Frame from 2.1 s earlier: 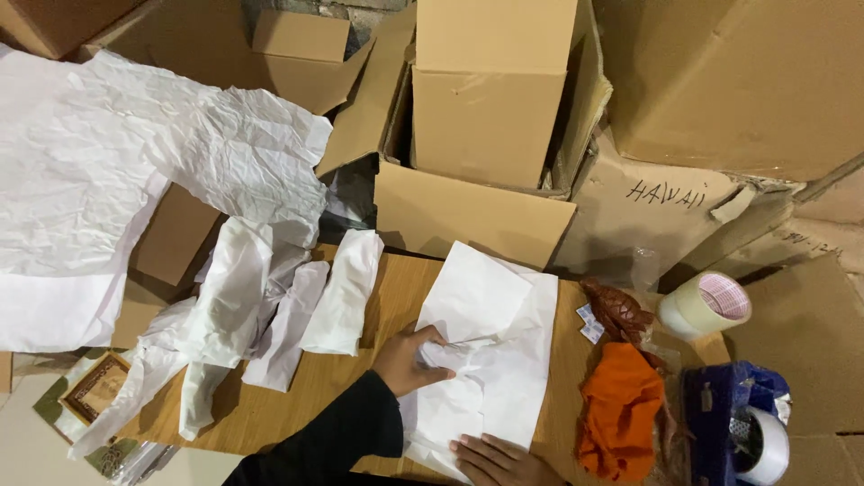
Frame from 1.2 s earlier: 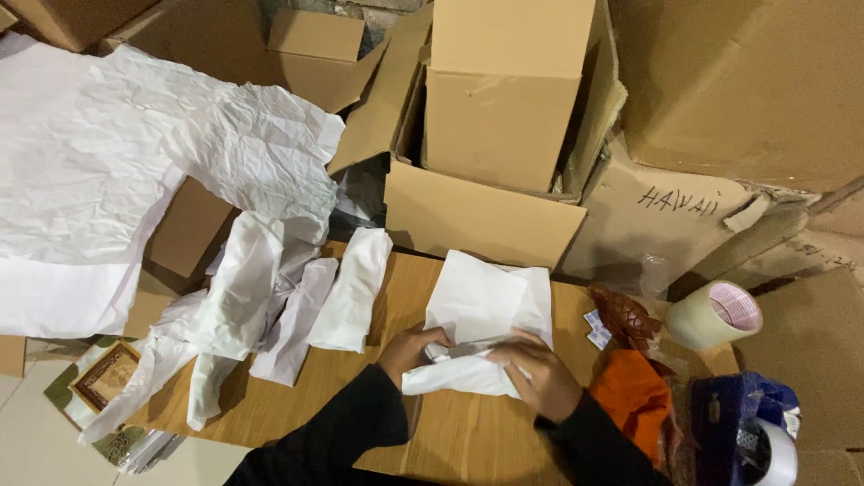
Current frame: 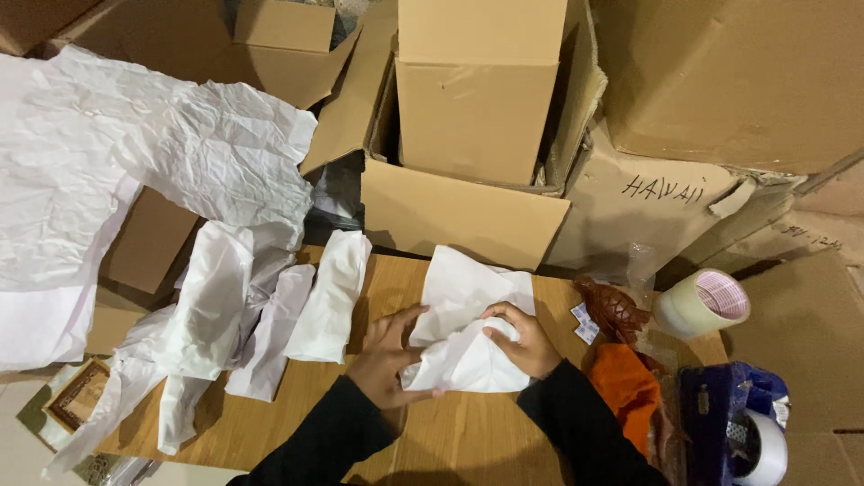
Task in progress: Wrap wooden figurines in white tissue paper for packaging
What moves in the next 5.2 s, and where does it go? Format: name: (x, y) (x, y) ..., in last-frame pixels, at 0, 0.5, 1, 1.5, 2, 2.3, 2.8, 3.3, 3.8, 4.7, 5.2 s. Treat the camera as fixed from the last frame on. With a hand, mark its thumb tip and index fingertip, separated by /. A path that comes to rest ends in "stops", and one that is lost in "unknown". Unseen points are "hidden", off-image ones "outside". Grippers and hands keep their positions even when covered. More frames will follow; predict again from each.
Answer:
left hand: (440, 396)/(434, 356) (433, 350)/(424, 353) (426, 342)/(423, 340) (417, 335)/(410, 346) (416, 337)/(415, 340) (416, 335)/(411, 324) (446, 397)/(443, 353) (435, 399)/(437, 357) (445, 391)/(437, 359) (479, 405)/(486, 349) (474, 409)/(487, 355)
right hand: (486, 326)/(486, 318) (490, 325)/(486, 312) (487, 333)/(482, 324) (485, 337)/(481, 325) (440, 398)/(435, 355) (444, 396)/(434, 349) (454, 394)/(448, 357) (488, 353)/(492, 356) (497, 346)/(492, 347) (501, 332)/(540, 288) (481, 289)/(514, 240)

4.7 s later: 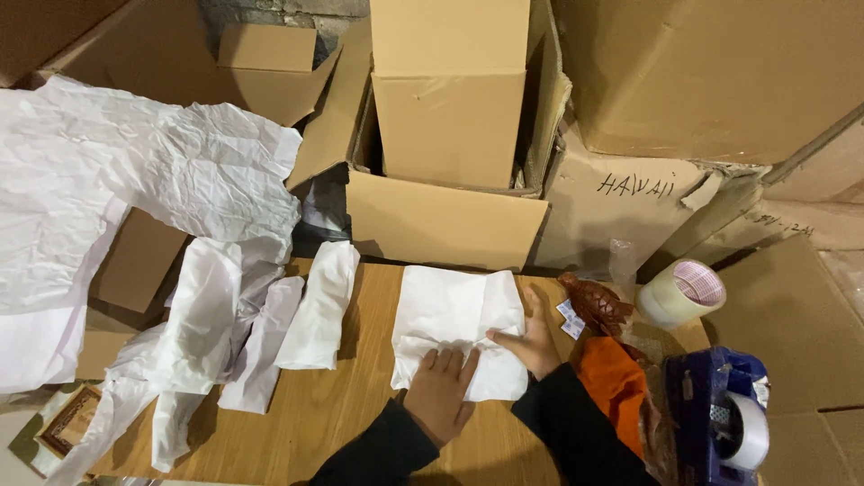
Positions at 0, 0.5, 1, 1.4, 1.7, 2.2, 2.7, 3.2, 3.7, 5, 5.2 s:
figurine wrapped in white tissue paper: (459, 337) (459, 342) (448, 362) (448, 372) (449, 381) (440, 397) (442, 402) (446, 401) stops
left hand: (472, 405)/(476, 350) (467, 409)/(477, 355) (455, 433)/(461, 377) (457, 408)/(457, 374) (452, 407)/(449, 388) (425, 416)/(435, 394) (395, 423)/(374, 386) (395, 411)/(391, 384) (408, 421)/(400, 390) (402, 429)/(408, 393) (399, 437)/(406, 399)
right hand: (490, 332)/(526, 287) (468, 291)/(497, 242) (444, 325)/(458, 307) (452, 349)/(458, 339) (452, 382)/(449, 377) (471, 411)/(453, 393) (456, 414)/(448, 407) (451, 419)/(458, 420) (447, 412)/(444, 402) (439, 444)/(415, 421) (438, 449)/(416, 423)

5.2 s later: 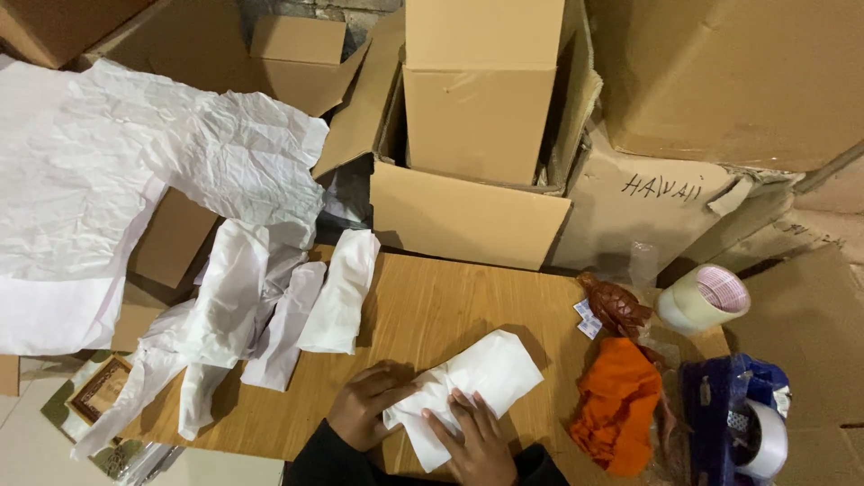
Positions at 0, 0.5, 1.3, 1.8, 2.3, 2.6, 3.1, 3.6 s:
figurine wrapped in white tissue paper: (463, 390) (450, 383) (448, 387) (451, 387) (461, 398) (478, 397) (481, 399) (487, 403)
left hand: (410, 422)/(419, 386) (408, 405)/(411, 383) (415, 406)/(426, 379) (427, 400)/(434, 378) (436, 425)/(439, 399) (433, 430)/(442, 405) (431, 434)/(442, 413) (431, 439)/(443, 419)
right hand: (448, 437)/(427, 411) (449, 406)/(430, 389) (441, 382)/(417, 376) (431, 410)/(418, 376) (492, 395)/(493, 365) (540, 390)/(525, 371) (544, 393)/(534, 376) (533, 376)/(548, 396)

